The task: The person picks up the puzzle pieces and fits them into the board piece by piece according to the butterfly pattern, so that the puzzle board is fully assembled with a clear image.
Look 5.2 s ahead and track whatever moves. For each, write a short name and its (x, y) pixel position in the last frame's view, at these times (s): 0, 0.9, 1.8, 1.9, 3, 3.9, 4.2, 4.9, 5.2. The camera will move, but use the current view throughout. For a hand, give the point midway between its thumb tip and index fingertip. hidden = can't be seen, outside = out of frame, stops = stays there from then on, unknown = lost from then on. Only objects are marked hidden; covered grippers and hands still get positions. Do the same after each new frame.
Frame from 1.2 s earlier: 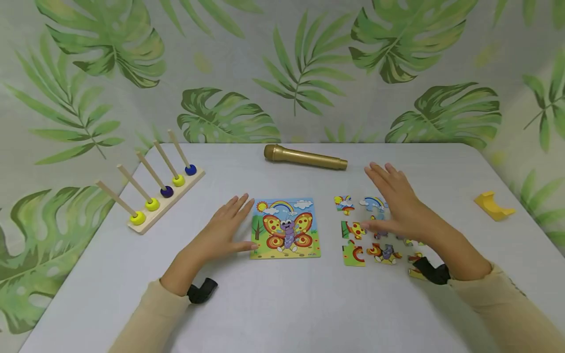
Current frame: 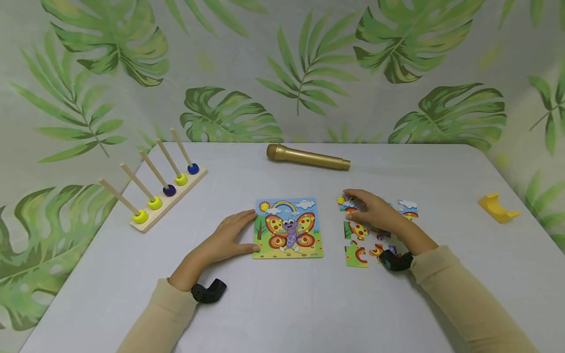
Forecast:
sun corner puzzle piece: (347, 204) (326, 195) (269, 209) stops
right hand: (348, 203) (324, 196) (274, 213) (276, 213) (274, 211) (333, 185) (362, 184) (371, 201) (372, 202)

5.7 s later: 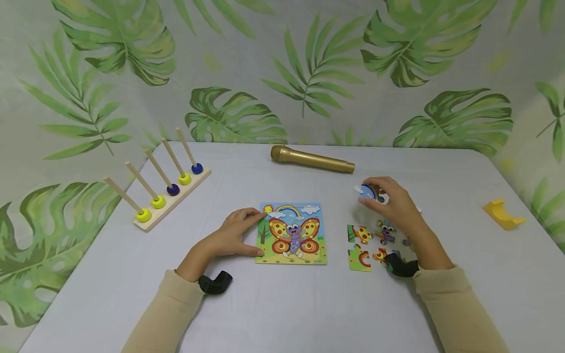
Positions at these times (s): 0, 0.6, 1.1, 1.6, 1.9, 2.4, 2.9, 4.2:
rainbow puzzle piece: (371, 194) (299, 208) (289, 213) stops
right hand: (364, 192) (298, 208) (288, 213) (286, 213) (286, 214) (294, 213) (298, 207) (409, 208)

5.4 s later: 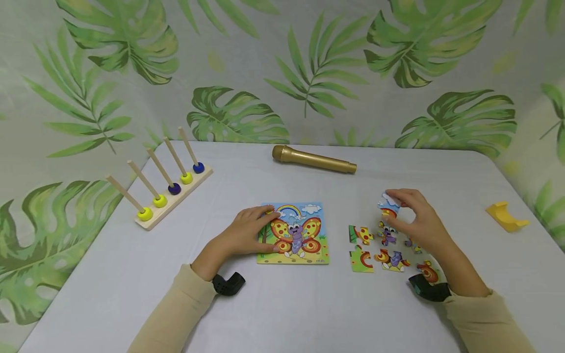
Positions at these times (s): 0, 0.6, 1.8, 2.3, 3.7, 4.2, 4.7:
cloud corner puzzle piece: (389, 205) (325, 216) (312, 214) stops
left hand: (284, 230) (294, 226) (306, 230) (295, 226) unknown
right hand: (386, 204) (324, 215) (309, 216) (308, 217) (356, 212) (363, 230) (361, 234)

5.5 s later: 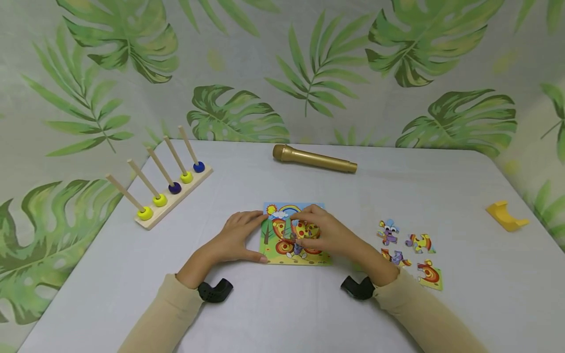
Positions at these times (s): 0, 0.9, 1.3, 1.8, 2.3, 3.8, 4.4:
tree and wing puzzle piece: (298, 229) (277, 230) stops
right hand: (298, 229) (278, 231) (278, 230) (278, 229) (284, 225) (388, 228) (384, 230)

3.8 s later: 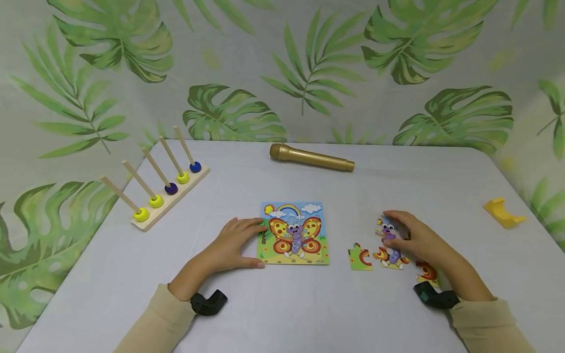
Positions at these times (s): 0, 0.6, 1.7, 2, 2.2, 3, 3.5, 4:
butterfly face puzzle piece: (387, 230) (390, 231) (301, 234) (296, 232) stops
left hand: (271, 245) (271, 245) (271, 244) (273, 242) (275, 240) (285, 248) stops
right hand: (385, 226) (382, 229) (298, 232) (293, 232) (292, 232) (290, 231) (295, 226) (298, 221)

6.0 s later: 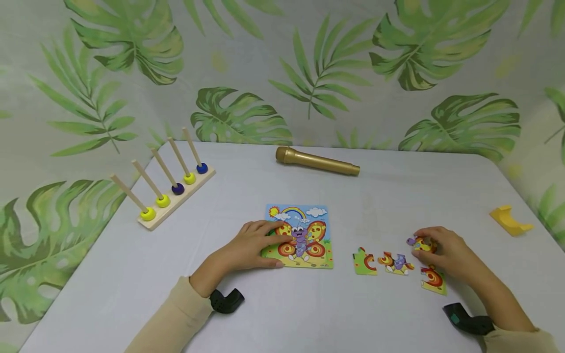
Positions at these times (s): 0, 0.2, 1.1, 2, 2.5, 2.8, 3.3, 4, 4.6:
yellow spotted wing puzzle piece: (423, 244) (416, 238) (323, 234) (316, 234) stops
right hand: (415, 242) (408, 236) (318, 235) (309, 233) (317, 233) (317, 232) (318, 232) (342, 227) (362, 255)

